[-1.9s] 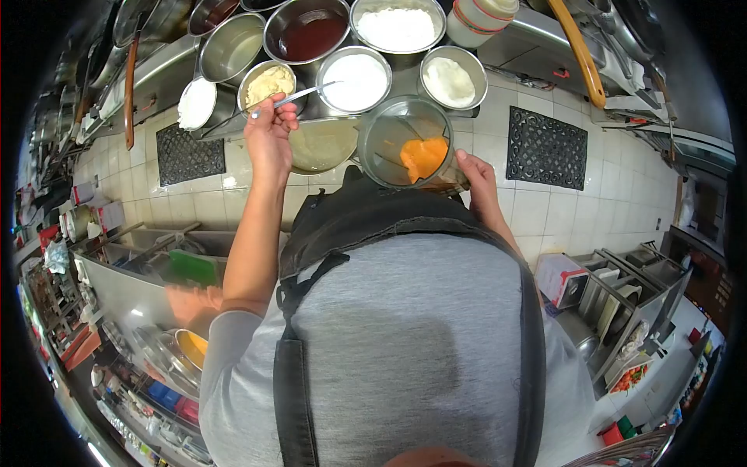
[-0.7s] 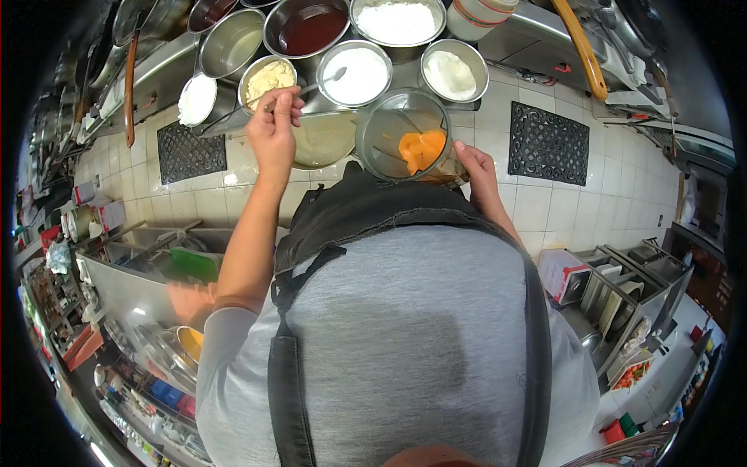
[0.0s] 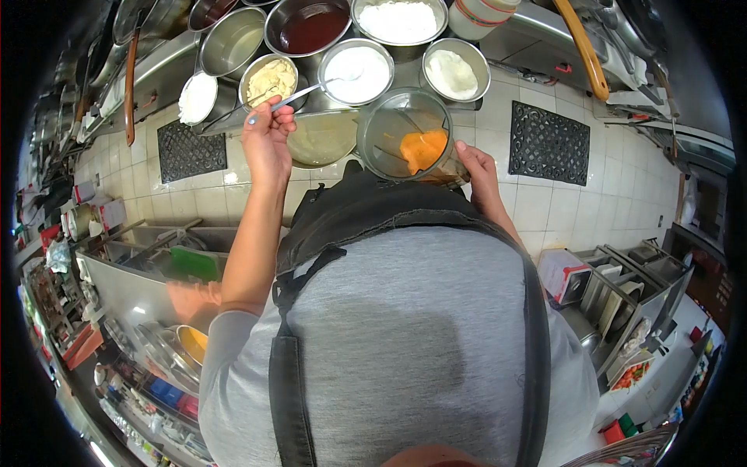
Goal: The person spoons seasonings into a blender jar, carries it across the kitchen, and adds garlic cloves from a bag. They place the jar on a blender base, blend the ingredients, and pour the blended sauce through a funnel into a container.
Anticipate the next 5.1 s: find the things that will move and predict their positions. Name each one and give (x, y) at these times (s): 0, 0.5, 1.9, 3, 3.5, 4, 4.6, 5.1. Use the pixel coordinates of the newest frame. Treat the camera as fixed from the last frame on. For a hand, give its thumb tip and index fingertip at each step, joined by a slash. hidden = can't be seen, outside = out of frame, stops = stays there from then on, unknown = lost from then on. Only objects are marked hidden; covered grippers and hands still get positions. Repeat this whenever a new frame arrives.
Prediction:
long metal spoon: (306, 91) (387, 137) (318, 98) (323, 84) (429, 65) (429, 75) (441, 97) (462, 88)
clear blender jar: (406, 135) (408, 137) hidden (424, 139) (463, 151) (481, 152) (477, 150) (476, 149)
left hand: (262, 101)/(276, 96) (361, 139)/(370, 137) (270, 105)/(285, 100) (291, 101)/(302, 93) (420, 71)/(425, 67) (395, 55)/(409, 62) (405, 68)/(419, 79) (434, 73)/(442, 79)

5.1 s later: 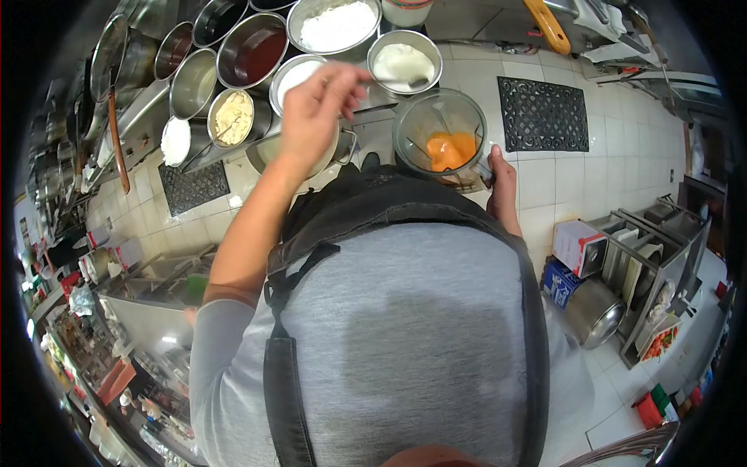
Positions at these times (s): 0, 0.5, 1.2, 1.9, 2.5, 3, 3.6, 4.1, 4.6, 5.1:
long metal spoon: (391, 81) (376, 77) (391, 100) (375, 69) (373, 73) (395, 101) (375, 57) (378, 73) (370, 77) (420, 118)
left hand: (356, 75)/(371, 77) (334, 66)/(351, 68) (348, 83)/(366, 89) (358, 65)/(368, 65) (329, 67)/(346, 68) (356, 86)/(373, 91) (357, 58)/(369, 59) (337, 66)/(354, 67) (326, 68)/(344, 70) (403, 109)/(411, 110)

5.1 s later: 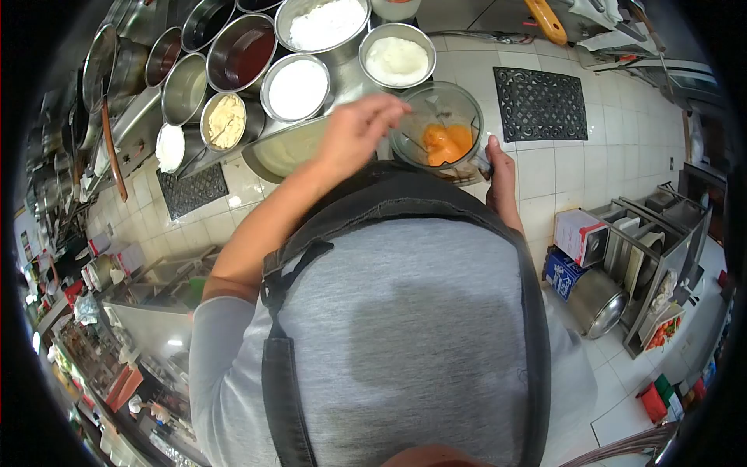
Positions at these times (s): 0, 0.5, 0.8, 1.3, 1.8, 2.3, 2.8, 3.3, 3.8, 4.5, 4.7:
long metal spoon: (413, 114) (370, 74) (364, 70) (381, 88) (382, 74) (370, 73) (357, 70) (372, 99) hidden hidden hidden
clear blender jar: (438, 128) (437, 128) (436, 129) (437, 128) (436, 129) (433, 130) (432, 132) (447, 133) (524, 139) (590, 263) (572, 304)
left hand: (396, 106)/(404, 106) (344, 65)/(358, 67) (322, 68)/(338, 67) (339, 74)/(356, 78) (363, 78)/(375, 78) (336, 65)/(350, 67) (314, 63)/(332, 65) (351, 96)/(367, 89) (338, 30)/(335, 14) (673, 144)/(677, 147) (678, 197)/(679, 203)
right hand: (494, 134)/(478, 154) (493, 135)/(477, 151) (494, 135)/(476, 150) (492, 135)/(475, 151) (492, 135)/(479, 154) (491, 137)/(476, 155) (490, 140)/(475, 157) (500, 140)/(493, 167) (554, 158)/(534, 165) (580, 282)/(566, 275) (561, 325)/(556, 312)

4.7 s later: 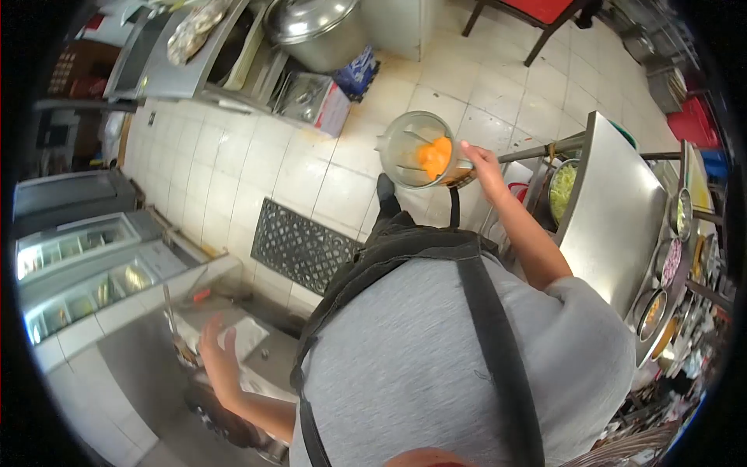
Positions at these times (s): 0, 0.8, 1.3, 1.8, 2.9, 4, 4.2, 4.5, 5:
clear blender jar: (423, 152) (529, 48) (597, 45) (638, 64) (698, 126) (717, 176) (718, 183) (722, 192) (725, 201)
left hand: (230, 331)/(219, 315) (425, 10)/(429, 5) outside (662, 38)/(662, 41) (669, 61)/(667, 61) (702, 129)/(701, 129) (715, 146)/(714, 148) (696, 122)/(695, 121) (701, 141)/(700, 140)
right hand: (461, 141)/(452, 153) (558, 55)/(555, 73) (618, 59)/(610, 67) (654, 80)/(647, 83) (705, 139)/(702, 137) (720, 185)/(719, 185) (721, 192)/(720, 192) (724, 200)/(723, 200) (727, 209)/(727, 209)

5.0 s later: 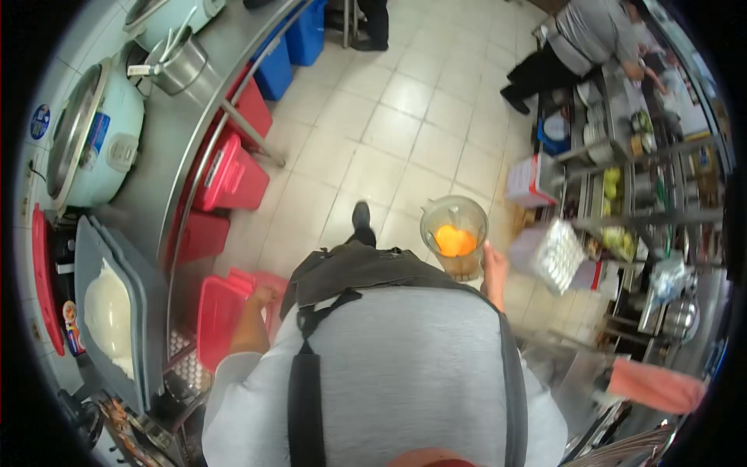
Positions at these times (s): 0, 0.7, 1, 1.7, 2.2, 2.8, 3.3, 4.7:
clear blender jar: (455, 233) (466, 71) (473, 34) (515, 27) (513, 2) outside outside outside
left hand: (274, 285)/(275, 286) (292, 108)/(289, 112) (291, 118)/(290, 120) outside (396, 4)/(392, 7) outside outside outside
right hand: (486, 239)/(487, 258) (490, 72)/(489, 83) (495, 36)/(490, 42) (527, 26)/(521, 31) (526, 2)/(521, 6) outside outside outside

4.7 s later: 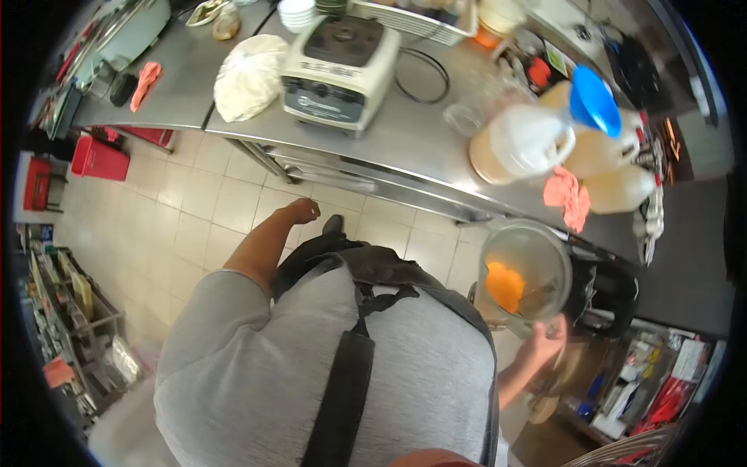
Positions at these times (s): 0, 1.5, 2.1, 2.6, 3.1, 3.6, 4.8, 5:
clear blender jar: (521, 277) outside outside stops
clear plastic glove: (469, 112) (469, 112) (469, 112) (458, 91) (353, 75) (196, 101) (168, 98) (156, 100)
left hand: (314, 217)/(316, 214) (229, 221)/(233, 217) (226, 213)/(230, 212) (291, 124)/(302, 122) (326, 96)/(334, 69) (183, 109)/(187, 93) (163, 62)/(170, 50) (153, 67)/(159, 62)
right hand: (537, 315)/(545, 323) outside (388, 28)/(417, 17) (448, 100)/(447, 96) (286, 127)/(277, 109) (200, 141)/(194, 122) (171, 118)/(165, 113) (237, 59)/(233, 55)

